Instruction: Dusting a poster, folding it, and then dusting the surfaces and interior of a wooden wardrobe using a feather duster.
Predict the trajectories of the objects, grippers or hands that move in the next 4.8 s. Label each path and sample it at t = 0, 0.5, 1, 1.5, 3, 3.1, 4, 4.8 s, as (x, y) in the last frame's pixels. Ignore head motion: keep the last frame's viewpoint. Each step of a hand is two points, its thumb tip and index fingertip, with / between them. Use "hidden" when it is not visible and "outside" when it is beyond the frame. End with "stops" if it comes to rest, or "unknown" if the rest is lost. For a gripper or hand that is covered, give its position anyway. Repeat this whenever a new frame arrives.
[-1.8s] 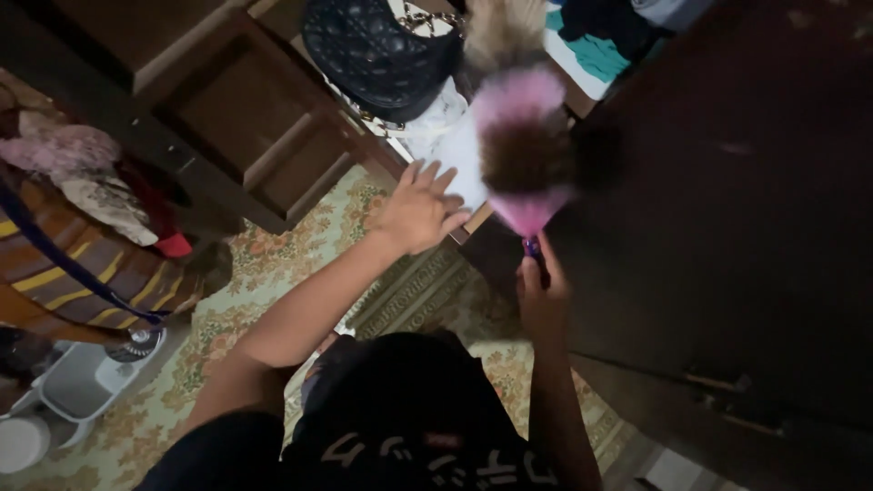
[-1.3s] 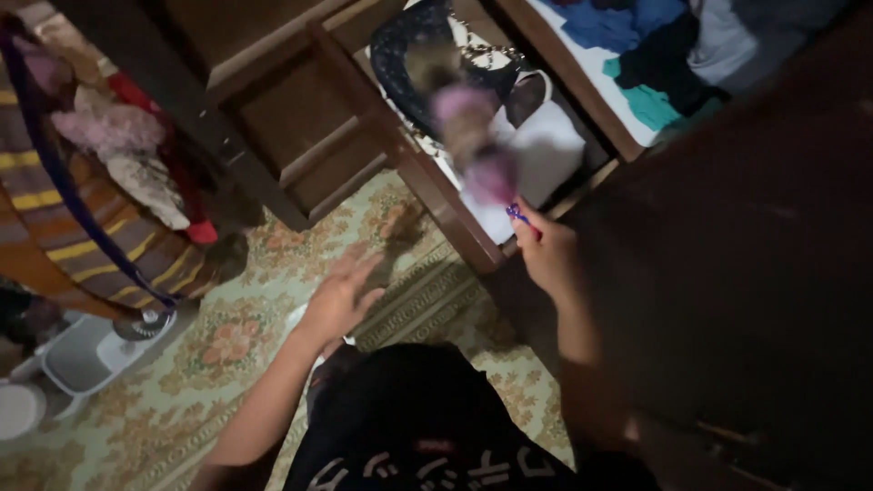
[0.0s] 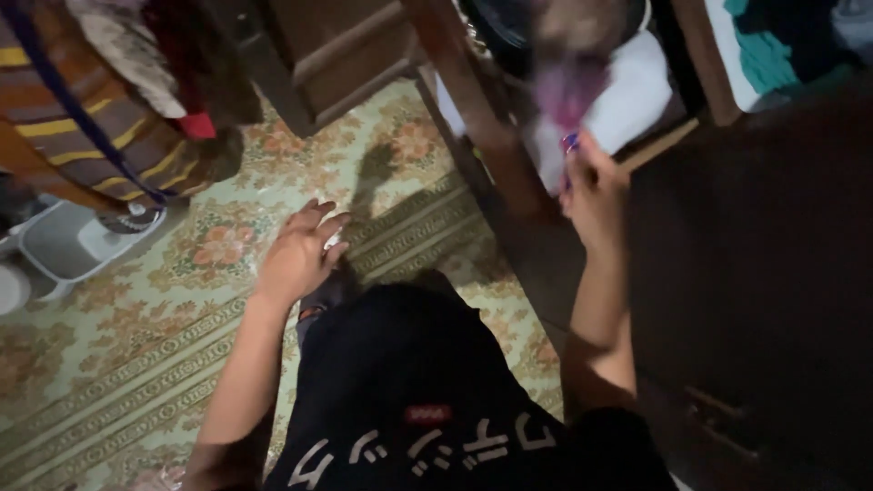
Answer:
pink and brown feather duster: (573, 55) (706, 138) (516, 173) (476, 122) (627, 108) (597, 121) (399, 92) (442, 6)
left hand: (345, 248)/(350, 218) (391, 240)/(396, 213) (404, 241)/(414, 219) (384, 240)/(382, 222) (355, 229)/(360, 210) (358, 226)/(363, 206) (323, 252)/(320, 231) (425, 151)/(419, 145)
right hand: (571, 155)/(575, 130) (651, 238)/(660, 217) (564, 287)/(567, 265) (494, 224)/(499, 204) (588, 214)/(609, 190) (565, 226)/(583, 197) (426, 200)/(427, 171) (477, 244)/(495, 214)

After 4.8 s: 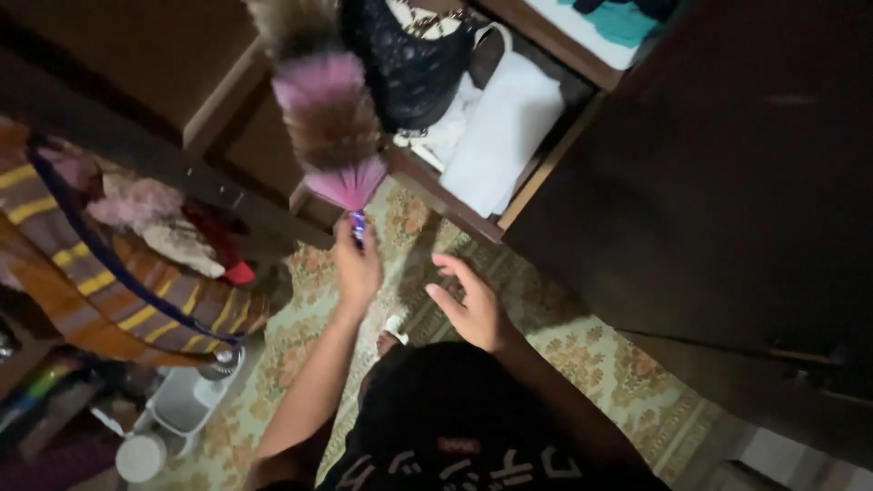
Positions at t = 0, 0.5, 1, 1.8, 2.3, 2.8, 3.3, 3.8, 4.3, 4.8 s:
pink and brown feather duster: (330, 120) (431, 126) (389, 42) (487, 74) (459, 158) (348, 149) (358, 186) (389, 174) hidden hidden
left hand: (367, 226)/(363, 224) (380, 213)/(371, 215) (385, 126)/(370, 127) (429, 164)/(409, 162) (389, 241)/(380, 234) (334, 243)/(332, 250) (407, 275)/(410, 271) (353, 290)/(352, 285) (347, 286)/(350, 283) (388, 275)/(390, 273)
right hand: (427, 285)/(435, 254) (543, 282)/(542, 268) (570, 278)/(564, 267) (545, 278)/(543, 267) (528, 278)/(523, 265) (482, 283)/(479, 272) (399, 293)/(403, 282) (445, 256)/(463, 244) (496, 255)/(501, 261) (512, 247)/(520, 248)

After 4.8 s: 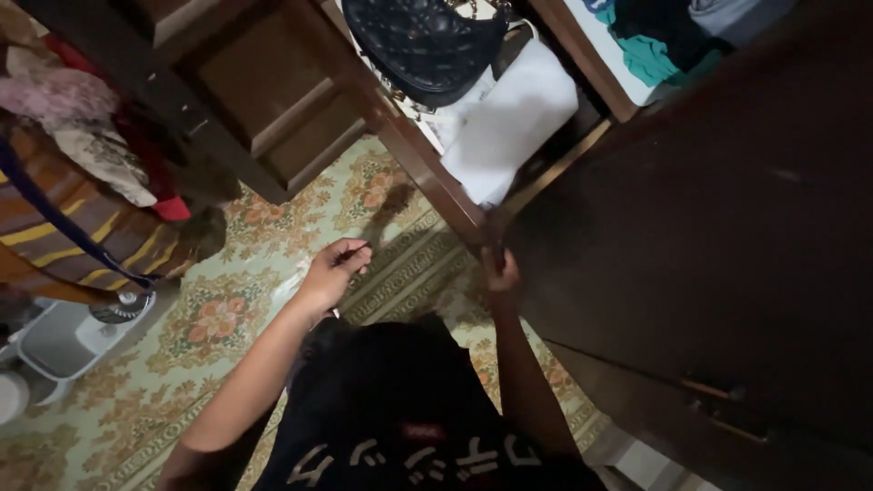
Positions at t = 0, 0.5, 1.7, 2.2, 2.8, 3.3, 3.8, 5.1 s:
pink and brown feather duster: hidden hidden (383, 84) (519, 42) (546, 133) (802, 196) outside (582, 243)
left hand: (367, 251)/(366, 249) (354, 266)/(355, 262) (307, 264)/(312, 260) (287, 257)/(294, 254) (349, 253)/(348, 253) (441, 244)/(439, 241) (466, 269)/(457, 267) (360, 421)/(362, 409)
right hand: (486, 249)/(491, 252) (457, 218)/(469, 206) (436, 195)/(444, 171) (502, 148)/(505, 122) (553, 249)/(552, 218) (695, 301)/(674, 290) (856, 294)/(854, 285) (593, 343)/(587, 346)

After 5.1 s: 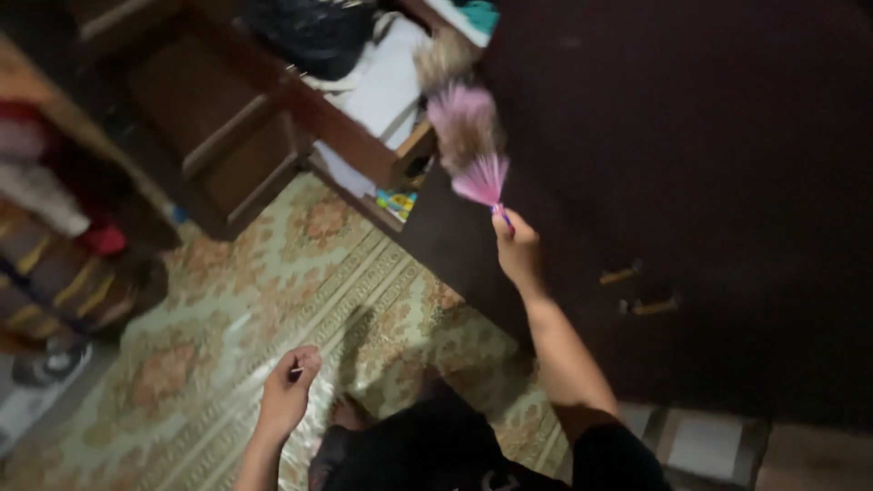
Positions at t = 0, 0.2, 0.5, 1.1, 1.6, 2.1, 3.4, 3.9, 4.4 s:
pink and brown feather duster: (467, 134) (468, 147) (383, 219) (332, 214) (331, 194) (291, 247) (342, 219) (350, 192) (420, 127)
left hand: (315, 358)/(316, 353) (318, 377)/(320, 372) (360, 361)/(352, 358) (370, 431)/(355, 425) (313, 477)/(302, 464) outside/(281, 480) (384, 400)/(368, 391) (376, 407)/(357, 393) (370, 421)/(352, 407)
right hand: (499, 217)/(498, 227) (483, 237)/(472, 241) (454, 284)/(456, 290) (416, 270)/(406, 276) (399, 274)/(399, 269) (386, 290)/(386, 277) (421, 247)/(422, 248) (430, 237)/(421, 233) (466, 194)/(456, 195)

